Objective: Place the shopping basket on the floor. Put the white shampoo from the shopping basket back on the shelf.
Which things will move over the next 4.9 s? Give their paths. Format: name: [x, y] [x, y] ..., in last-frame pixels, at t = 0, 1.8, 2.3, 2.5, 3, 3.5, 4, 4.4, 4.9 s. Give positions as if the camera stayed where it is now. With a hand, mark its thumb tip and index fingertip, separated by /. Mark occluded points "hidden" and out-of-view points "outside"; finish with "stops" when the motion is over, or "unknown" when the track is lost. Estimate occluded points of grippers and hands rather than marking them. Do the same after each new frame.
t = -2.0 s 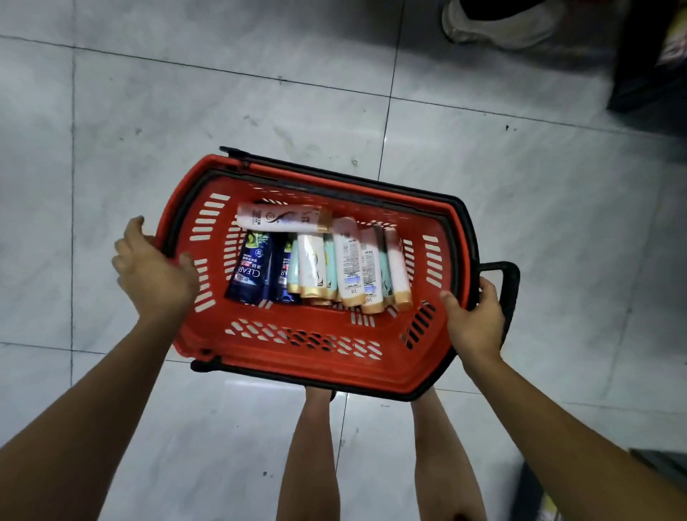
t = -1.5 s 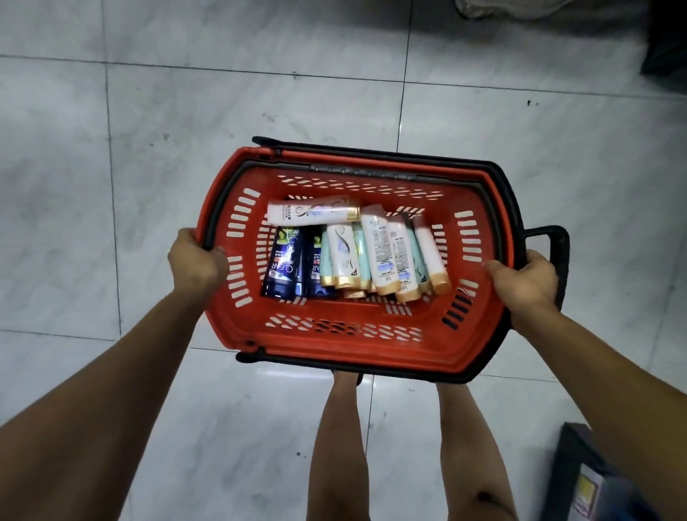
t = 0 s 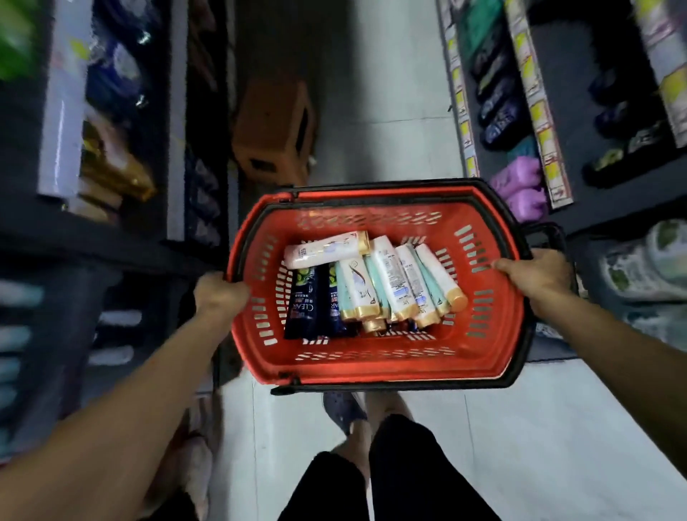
red shopping basket: [378, 286] hidden [416, 128] [416, 117] [418, 80] stops
white shampoo bottle with gold cap: [326, 250] [326, 250] [326, 250] [326, 250] [326, 250] [326, 250] [437, 61] [446, 44] outside

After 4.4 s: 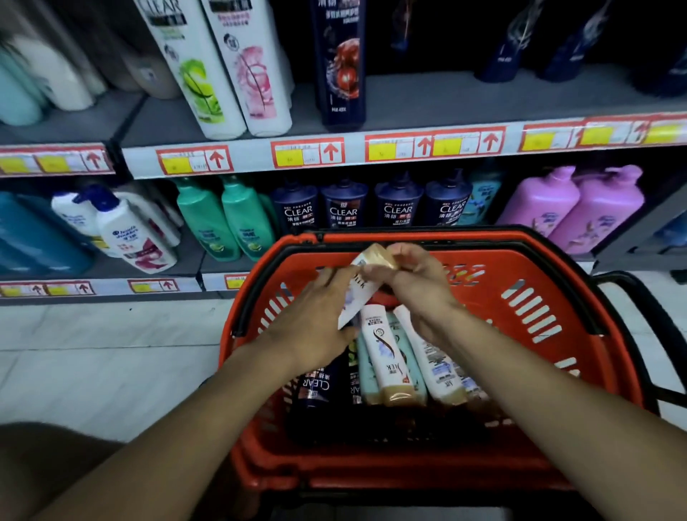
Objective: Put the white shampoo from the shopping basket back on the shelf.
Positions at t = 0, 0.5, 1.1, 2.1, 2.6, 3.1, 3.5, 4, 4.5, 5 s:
white shampoo bottle with gold cap: [361, 284] [485, 184] outside outside outside outside outside stops
white shampoo bottle with gold cap: [432, 360] [432, 360] [432, 360] [432, 360] [432, 360] [432, 360] [432, 360] [432, 360] [426, 345] [383, 287]
left hand: [361, 324]/[365, 260] [509, 247]/[493, 179] outside unknown
right hand: [364, 273]/[379, 255] [585, 61]/[576, 27] outside unknown

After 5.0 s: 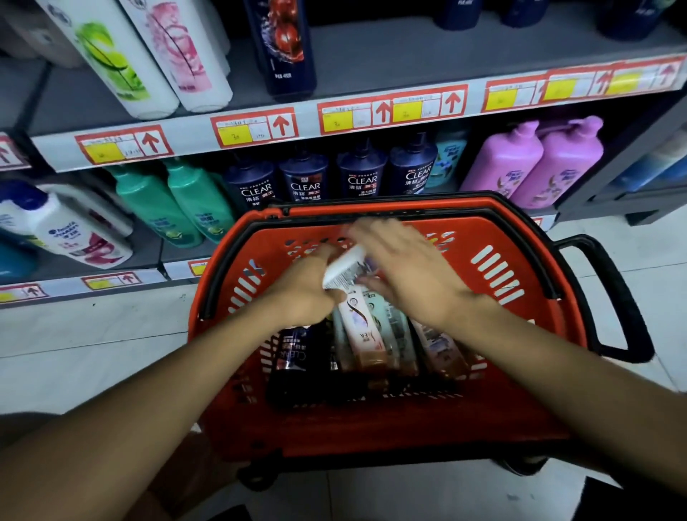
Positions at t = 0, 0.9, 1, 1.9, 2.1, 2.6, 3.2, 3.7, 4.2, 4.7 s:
white shampoo bottle with gold cap: [349, 269] [305, 267] [311, 256] [361, 245] [363, 236] [321, 213] hidden hidden hidden hidden
white shampoo bottle with gold cap: [362, 328] [350, 309] [356, 299] [404, 245] [399, 252] [384, 239] hidden hidden hidden hidden
left hand: [346, 295]/[343, 250] [320, 290]/[311, 259] [322, 279]/[313, 247] [378, 261]/[370, 226] [399, 269]/[372, 217] [383, 253]/[352, 192] outside unknown
right hand: [361, 279]/[354, 237] [352, 324]/[369, 317] [356, 287]/[382, 300] [393, 108]/[404, 151] [383, 89]/[406, 141] [384, 213]/[375, 206] unknown

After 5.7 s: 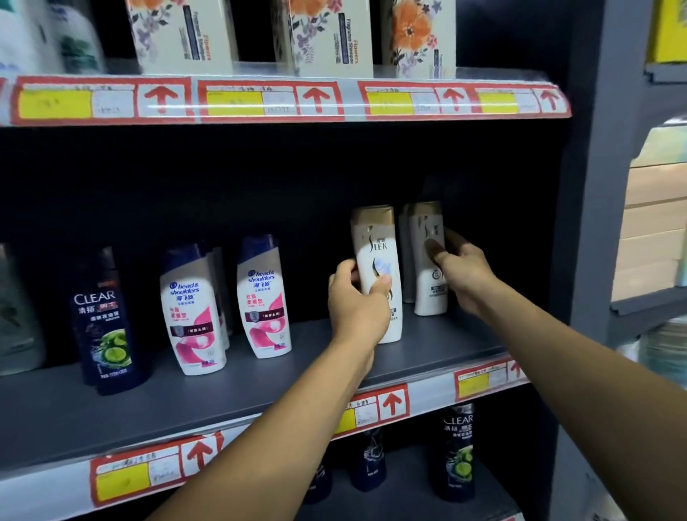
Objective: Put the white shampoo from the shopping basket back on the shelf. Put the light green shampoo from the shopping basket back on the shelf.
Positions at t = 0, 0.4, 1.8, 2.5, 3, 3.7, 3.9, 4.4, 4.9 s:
left hand: [385, 275]/[370, 263] [393, 275]/[374, 259] outside outside outside outside outside outside outside
right hand: [428, 242]/[433, 231] [431, 247]/[443, 241] outside outside outside outside outside outside outside

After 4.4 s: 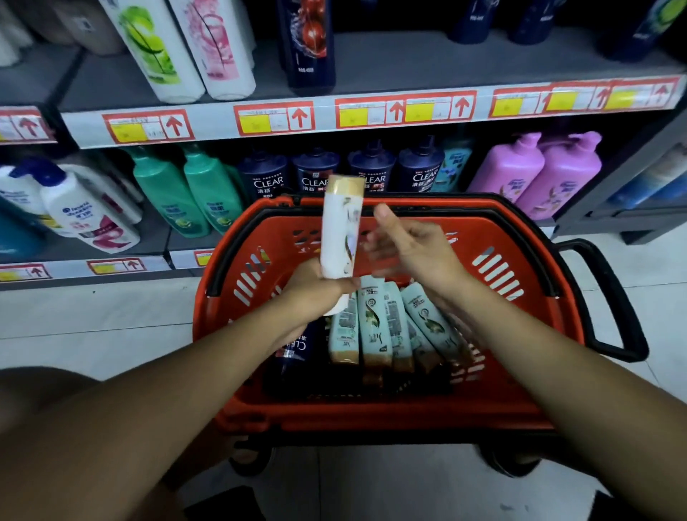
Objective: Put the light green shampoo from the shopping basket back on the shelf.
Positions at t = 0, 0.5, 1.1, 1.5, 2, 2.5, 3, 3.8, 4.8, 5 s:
white shampoo bottle with gold cap: [340, 244] [361, 258] [404, 155] outside outside outside outside outside outside outside
white shampoo bottle with gold cap: [462, 306] [460, 298] [554, 142] outside outside outside hidden outside outside outside
left hand: [363, 282]/[349, 262] [375, 301]/[373, 264] [439, 202]/[418, 146] outside outside outside unknown
right hand: [378, 230]/[387, 257] [462, 308]/[475, 278] [628, 52]/[601, 40] outside outside unknown

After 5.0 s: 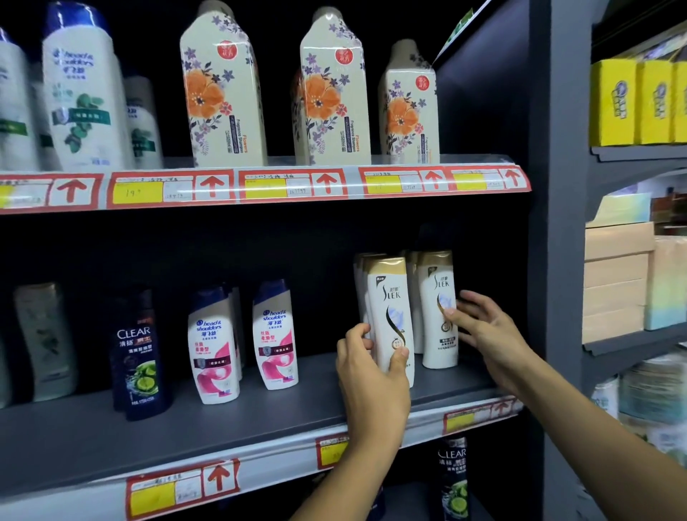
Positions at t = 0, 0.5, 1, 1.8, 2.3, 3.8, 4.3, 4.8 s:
left hand: [404, 343]/[373, 321] [378, 343]/[334, 317] outside unknown
right hand: [449, 307]/[458, 294] [424, 312]/[442, 294] outside unknown

